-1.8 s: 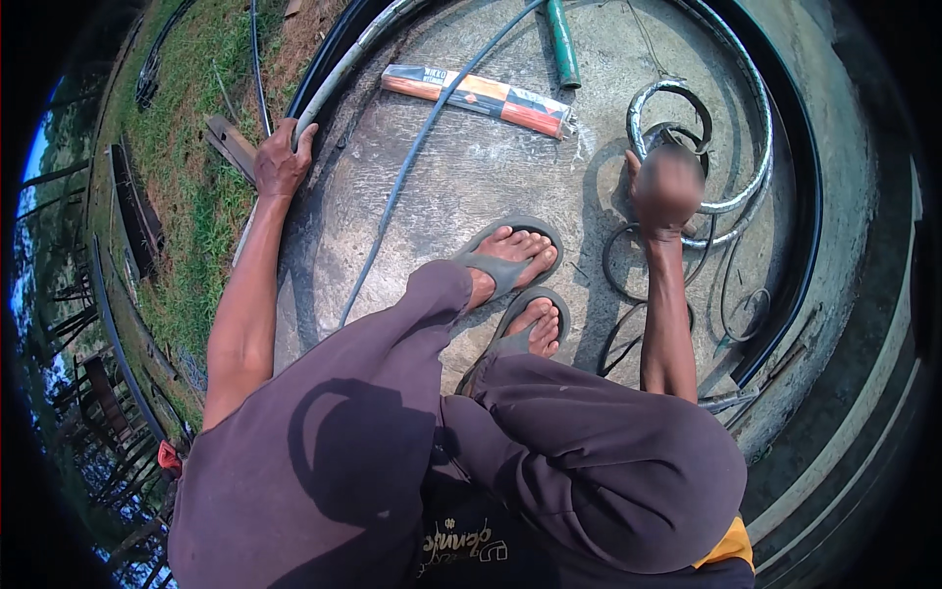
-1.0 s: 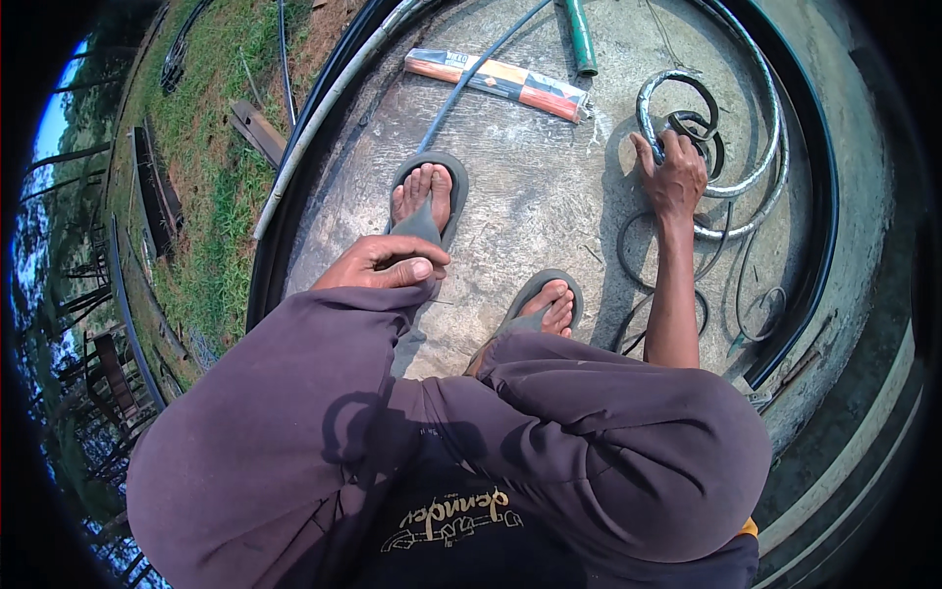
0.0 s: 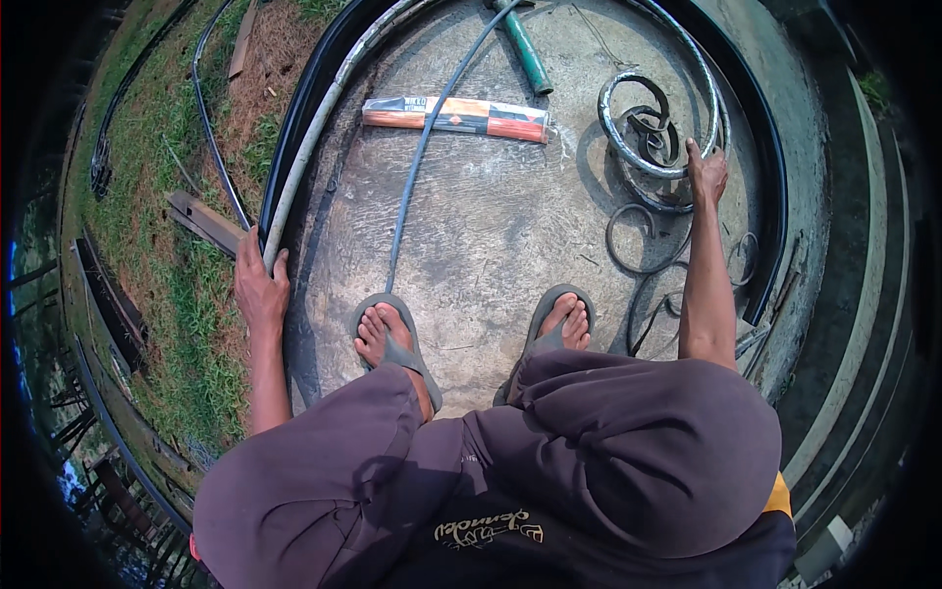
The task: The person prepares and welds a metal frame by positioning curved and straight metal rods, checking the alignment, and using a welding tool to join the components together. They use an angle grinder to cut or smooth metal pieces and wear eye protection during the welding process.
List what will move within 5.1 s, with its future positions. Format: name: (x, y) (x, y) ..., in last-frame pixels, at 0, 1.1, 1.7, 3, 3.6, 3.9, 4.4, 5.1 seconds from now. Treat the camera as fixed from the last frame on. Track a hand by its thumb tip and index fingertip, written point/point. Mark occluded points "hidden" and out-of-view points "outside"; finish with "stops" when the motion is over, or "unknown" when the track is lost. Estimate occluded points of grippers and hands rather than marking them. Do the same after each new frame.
curved metal pipe with scroll end: (686, 41) (744, 128) (719, 85) outside outside outside outside outside
left hand: (277, 252)/(252, 225) (264, 214)/(254, 199) (269, 220)/(258, 203) (290, 207)/(270, 196) (291, 203)/(271, 193) (290, 206)/(270, 192) stops
right hand: (691, 141)/(714, 152) (703, 175)/(708, 182) (710, 177)/(710, 186) (721, 175)/(720, 193) (723, 174)/(714, 190) (721, 176)/(717, 193) stops

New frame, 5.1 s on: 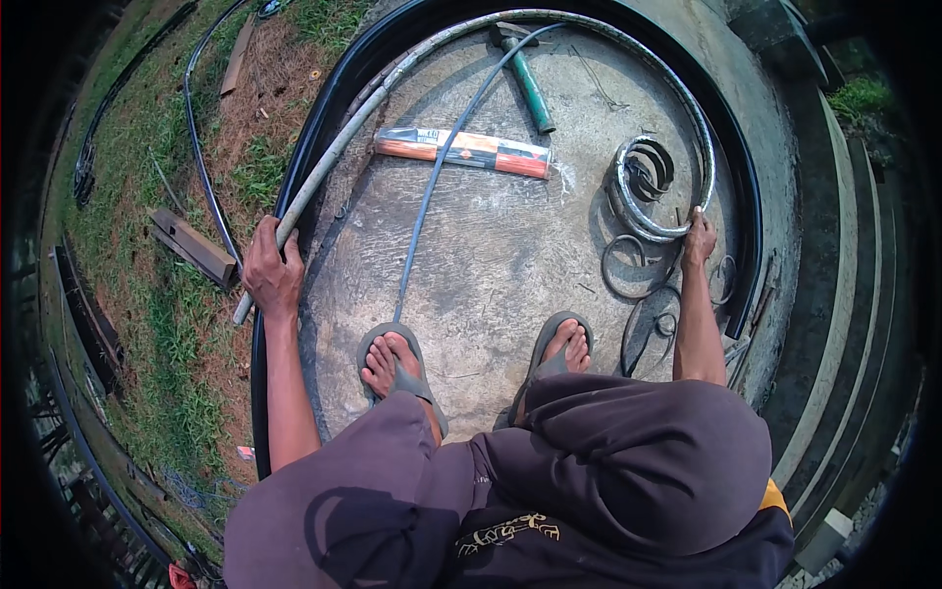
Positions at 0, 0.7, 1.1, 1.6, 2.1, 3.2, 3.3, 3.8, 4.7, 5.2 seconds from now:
curved metal pipe with scroll end: (624, 37) (566, 16) (528, 17) (540, 17) (549, 12) (710, 151) (712, 151) (658, 66) (545, 11) (534, 11)
left hand: (288, 232)/(275, 219) (299, 230)/(278, 213) (298, 230)/(277, 218) (316, 205)/(295, 193) (291, 221)/(275, 205) (303, 177)/(286, 170) (309, 177)/(292, 168) (304, 194)/(288, 184) (307, 244)/(293, 216) (309, 239)/(310, 198)
right hand: (696, 206)/(691, 218) (702, 233)/(706, 234) (703, 233)/(697, 235) (703, 235)/(702, 241) (690, 218)/(682, 230) (688, 229)/(684, 244) (689, 230)/(685, 247) (693, 213)/(686, 227) (689, 184)/(684, 196) (689, 182)/(685, 202)

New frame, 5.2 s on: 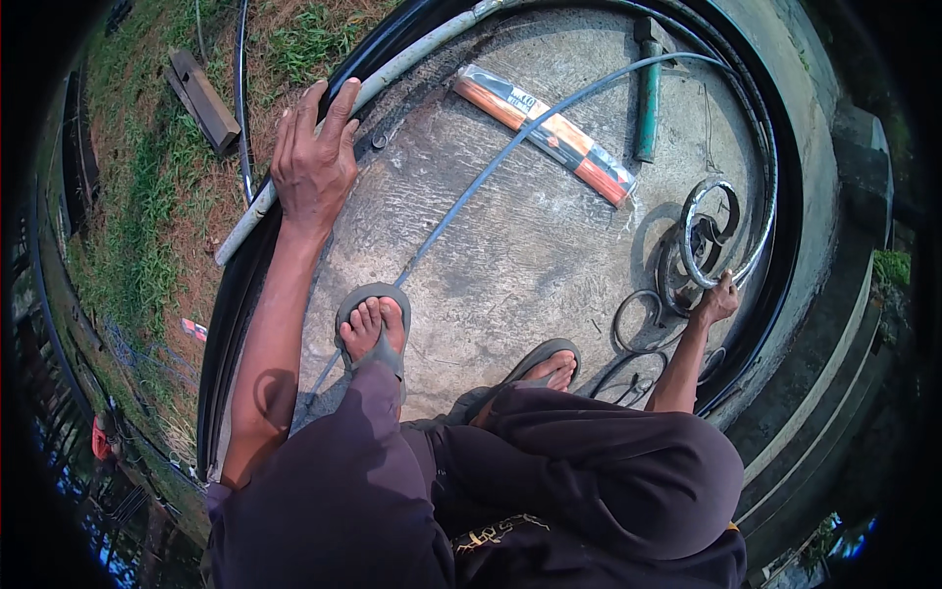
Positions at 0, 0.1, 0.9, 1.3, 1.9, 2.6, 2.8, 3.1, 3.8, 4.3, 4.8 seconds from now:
curved metal pipe with scroll end: (712, 47) (710, 46) (670, 8) (669, 2) outside outside outside outside outside (795, 137) (750, 82)
left hand: (339, 163)/(361, 118) (351, 128)/(386, 87) (353, 113)/(408, 79) (354, 114)/(402, 80) (359, 113)/(401, 82) (358, 116)/(401, 85) (365, 114)/(404, 85) (376, 114)/(402, 88) (354, 125)/(391, 91) (348, 98)/(381, 62) (341, 85)/(375, 37)
right hand: (731, 272)/(716, 285) (735, 272)/(719, 287) (735, 273)/(720, 288) (734, 270)/(720, 287) (734, 272)/(721, 289) (734, 277)/(725, 290) (738, 277)/(723, 291) (738, 281)/(727, 294) (736, 289)/(729, 294) (721, 385)/(720, 388) (517, 515)/(502, 526)

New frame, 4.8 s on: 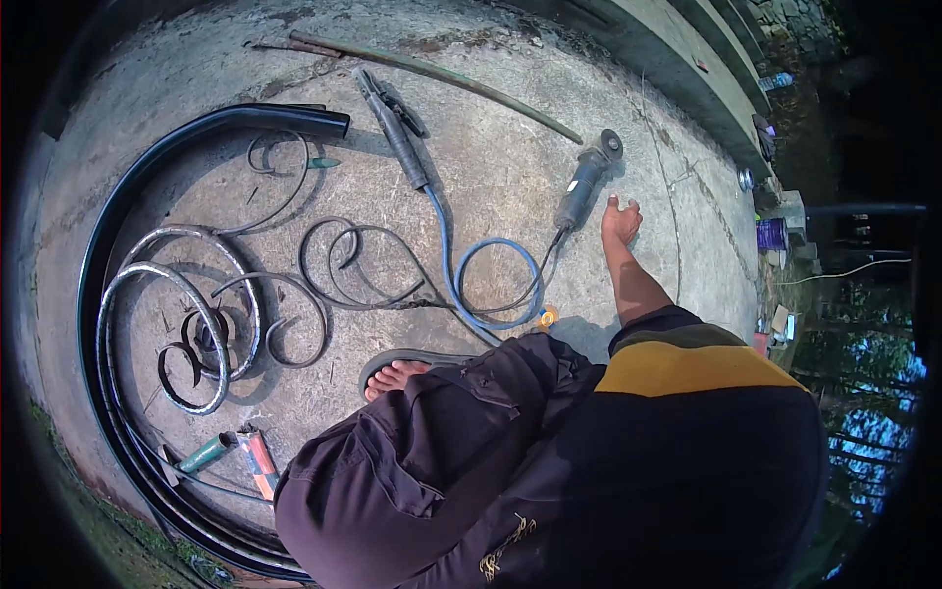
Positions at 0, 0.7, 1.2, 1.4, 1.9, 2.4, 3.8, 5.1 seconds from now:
curved metal pipe with scroll end: (103, 368) (109, 349) (177, 529) (177, 529) (177, 529) (177, 529) outside outside
angle grinder: (587, 180) (482, 88) (307, 541) (348, 555) (313, 538) (302, 520) (298, 527) (299, 517)
left hand: (346, 563)/(316, 567) (383, 557)/(362, 561) (336, 551)/(298, 518) (356, 563)/(328, 536) (360, 516)/(349, 501) (359, 495)/(347, 486) (381, 565)/(383, 577) (383, 563)/(383, 575)
right hand: (611, 196)/(633, 202) (523, 169)/(547, 146) (331, 513)/(294, 530) (358, 548)/(322, 528) (298, 564)/(309, 546) (303, 552)/(302, 530) (316, 536)/(287, 530) (315, 526)/(284, 522)

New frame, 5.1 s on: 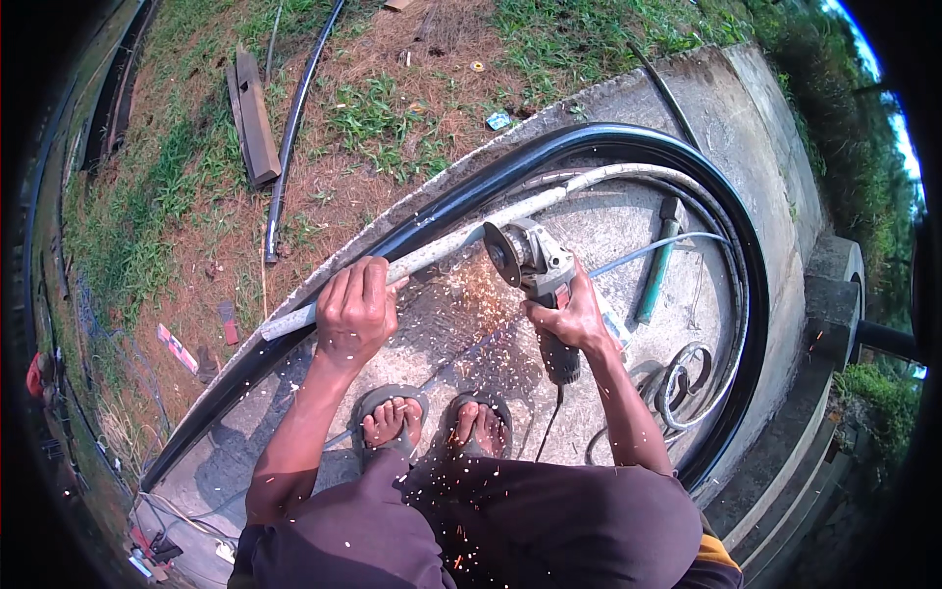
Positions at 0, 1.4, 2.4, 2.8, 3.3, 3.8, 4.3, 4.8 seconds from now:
curved metal pipe with scroll end: (681, 180) (695, 184) (691, 181) (702, 190) (724, 203) (726, 199) (720, 221) (720, 221)
angle grinder: (546, 292) (544, 296) (559, 291) (559, 295) (554, 291) (545, 291) (548, 306) (591, 350)
short metal pipe offcut: hidden hidden hidden hidden hidden hidden (384, 161) (354, 353)
left hand: (391, 283)/(379, 266) (393, 280)/(379, 264) (391, 276)/(380, 256) (368, 254)/(375, 230) (369, 210)/(375, 199) (377, 205)/(380, 196) (381, 167)/(387, 156) (361, 364)/(356, 341)
right hand: (529, 304)/(550, 250) (524, 308)/(544, 256) (537, 300)/(562, 254) (535, 302)/(564, 255) (531, 304)/(562, 261) (524, 300)/(556, 264) (527, 313)/(578, 265) (617, 342)/(591, 329)

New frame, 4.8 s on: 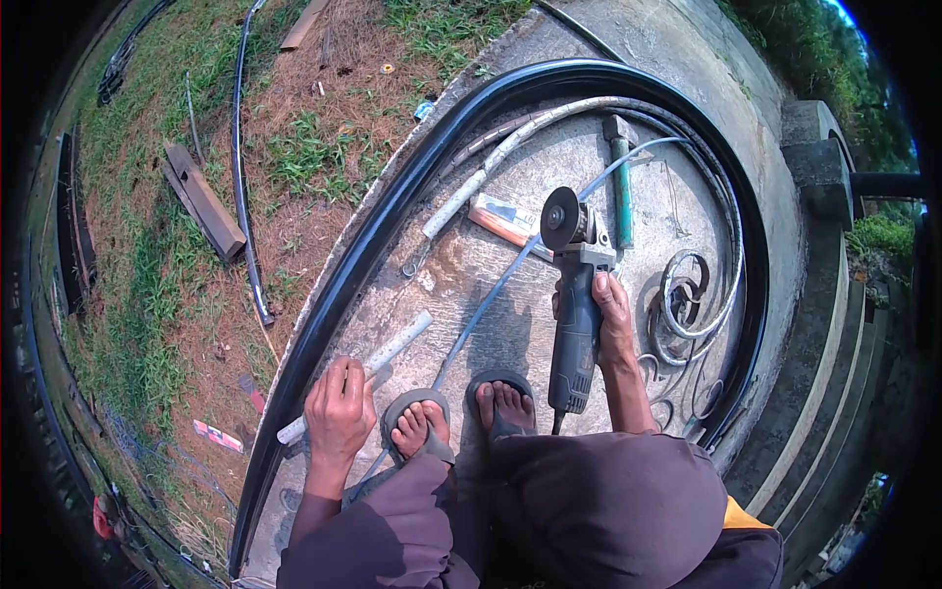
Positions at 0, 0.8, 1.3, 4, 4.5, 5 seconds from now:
curved metal pipe with scroll end: (670, 118) (670, 118) (670, 118) hidden hidden outside
angle grinder: (578, 294) (548, 315) (596, 365) (677, 387) (676, 390) (659, 410)
short metal pipe offcut: (358, 375) (412, 376) stops
left hand: (368, 384)/(356, 364) (531, 405)/(525, 368) (463, 210)/(477, 166) unknown
right hand: (599, 278)/(573, 274) (533, 336)/(552, 308) (581, 385)/(597, 369) (661, 392)/(678, 394) (660, 397)/(673, 386) (645, 413)/(657, 415)

